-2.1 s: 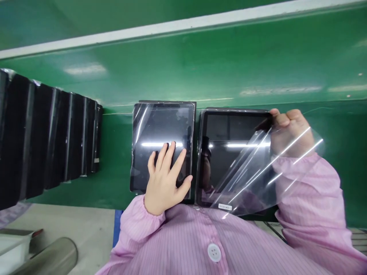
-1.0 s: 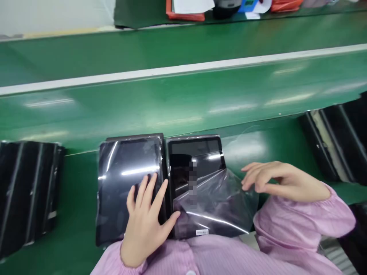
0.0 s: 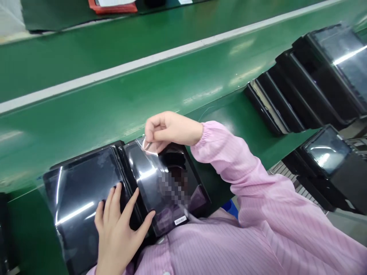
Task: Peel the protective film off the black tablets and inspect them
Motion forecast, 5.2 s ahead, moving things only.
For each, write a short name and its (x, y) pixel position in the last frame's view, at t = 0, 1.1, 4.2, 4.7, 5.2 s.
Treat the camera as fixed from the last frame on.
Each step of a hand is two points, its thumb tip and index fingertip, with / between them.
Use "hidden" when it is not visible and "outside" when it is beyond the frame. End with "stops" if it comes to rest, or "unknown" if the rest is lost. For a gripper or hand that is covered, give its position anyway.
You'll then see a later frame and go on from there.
black tablet: (86, 210) (104, 209) (107, 179) (120, 172) (127, 165)
black tablet: (166, 183) (167, 189) (111, 186) (125, 177) (136, 170)
clear protective film: (161, 183) (170, 180) hidden hidden hidden
left hand: (146, 208)/(140, 186) (80, 222)/(68, 217) unknown
right hand: (147, 138)/(149, 138) (179, 172)/(187, 162) (90, 176)/(91, 104) (108, 165)/(114, 102) (118, 166)/(127, 99)

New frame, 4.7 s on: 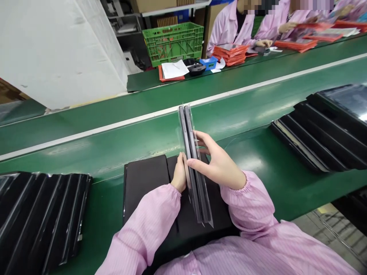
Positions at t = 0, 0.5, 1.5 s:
black tablet: (190, 164) (195, 161) (199, 158)
black tablet: (198, 164) (207, 160) (213, 157)
right hand: (184, 160)/(188, 132) (194, 160)/(193, 132) (206, 162)/(202, 135)

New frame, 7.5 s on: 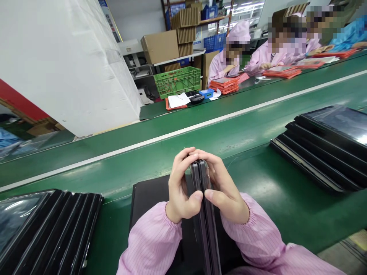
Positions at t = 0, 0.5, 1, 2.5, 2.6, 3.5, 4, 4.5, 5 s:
black tablet: (200, 218) (199, 218) (203, 228) (221, 244) (214, 224) (206, 208) (211, 216) (203, 222) (201, 235)
black tablet: (210, 218) (209, 218) (215, 226) (242, 234) (232, 218) (224, 203) (228, 215) (218, 220) (215, 232)
right hand: (202, 191)/(196, 157) (199, 195)/(195, 152) (207, 203)/(197, 164) outside/(252, 219) outside/(262, 201) outside/(218, 179) outside/(229, 194) (225, 260)/(210, 191) (207, 257)/(195, 188)

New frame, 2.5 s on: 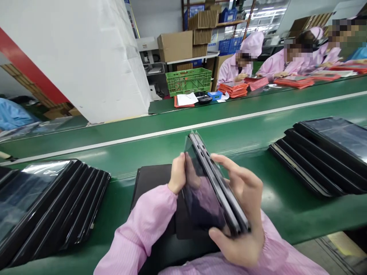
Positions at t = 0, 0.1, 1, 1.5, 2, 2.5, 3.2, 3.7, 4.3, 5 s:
black tablet: (206, 187) (205, 189) (200, 182) (203, 188) (197, 191) (193, 199) (189, 197) (186, 185) (190, 180) (201, 185)
black tablet: (221, 182) (219, 185) (215, 179) (217, 188) (208, 190) (204, 198) (200, 197) (197, 184) (202, 178) (216, 183)
right hand: (207, 219)/(227, 168) (206, 231)/(235, 158) (222, 237)/(212, 156) (228, 248)/(218, 165) (209, 212)/(204, 160) (196, 207)/(193, 159) (197, 220)/(189, 161) (193, 209)/(188, 153) (202, 190)/(192, 150) (215, 179)/(205, 154)

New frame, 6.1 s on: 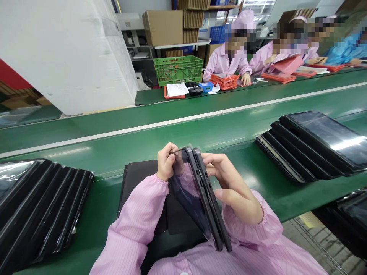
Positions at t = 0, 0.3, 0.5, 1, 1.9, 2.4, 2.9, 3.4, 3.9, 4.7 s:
black tablet: (194, 197) (195, 188) (197, 188) (198, 191) (193, 209) (193, 204) (184, 184) (168, 173) (172, 171) (172, 175)
black tablet: (212, 197) (216, 188) (219, 187) (220, 193) (211, 208) (211, 203) (194, 181) (175, 171) (179, 168) (180, 173)
left hand: (172, 154)/(174, 156) (175, 150)/(177, 156) (176, 151)/(178, 156) (178, 152)/(178, 156) (176, 160)/(190, 159) (166, 151)/(179, 147) unknown
right hand: (211, 189)/(202, 165) (215, 179)/(206, 158) (215, 175)/(207, 154) (219, 160)/(207, 159) (192, 209)/(198, 170) (195, 200)/(203, 166) (196, 221)/(194, 179) (184, 203)/(172, 161) (182, 178)/(172, 164) (185, 184)/(173, 166)

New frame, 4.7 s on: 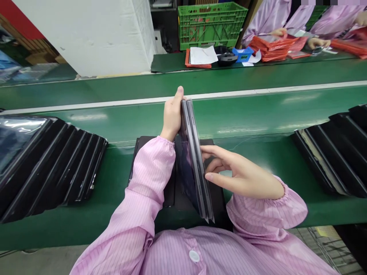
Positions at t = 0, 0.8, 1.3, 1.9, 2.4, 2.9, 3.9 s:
black tablet: (190, 160) (192, 170) (194, 176) (199, 190) (213, 191) (178, 174) (145, 199)
black tablet: (200, 160) (202, 170) (204, 176) (210, 190) (236, 190) (190, 174) (177, 195)
left hand: (180, 84)/(188, 105) (187, 79)/(201, 111) (196, 82)/(205, 117) (211, 86)/(213, 131) (203, 86)/(218, 100) (139, 79)/(180, 115) (152, 203)/(166, 195)
right hand: (206, 174)/(193, 151) (208, 183)/(194, 158) (212, 187)/(196, 161) (209, 191)/(199, 168) (215, 172)/(214, 170) (186, 185)/(191, 161) (191, 191)/(189, 163)

